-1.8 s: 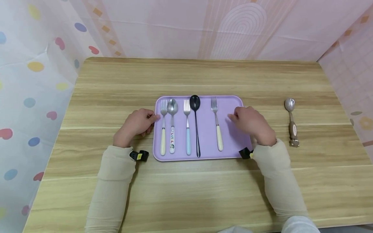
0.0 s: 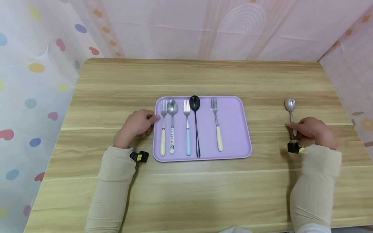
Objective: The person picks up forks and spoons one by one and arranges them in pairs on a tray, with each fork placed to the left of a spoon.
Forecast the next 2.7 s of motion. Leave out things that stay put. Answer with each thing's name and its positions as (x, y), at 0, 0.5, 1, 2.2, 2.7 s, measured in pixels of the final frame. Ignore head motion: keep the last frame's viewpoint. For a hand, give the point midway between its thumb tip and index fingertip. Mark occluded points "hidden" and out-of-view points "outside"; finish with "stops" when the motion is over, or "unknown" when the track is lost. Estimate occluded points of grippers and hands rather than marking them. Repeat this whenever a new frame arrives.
spoon with brown bear handle: (292, 123) (291, 123) (283, 120) (249, 116) hidden
right hand: (281, 130) (278, 128) (272, 125) (242, 121) unknown

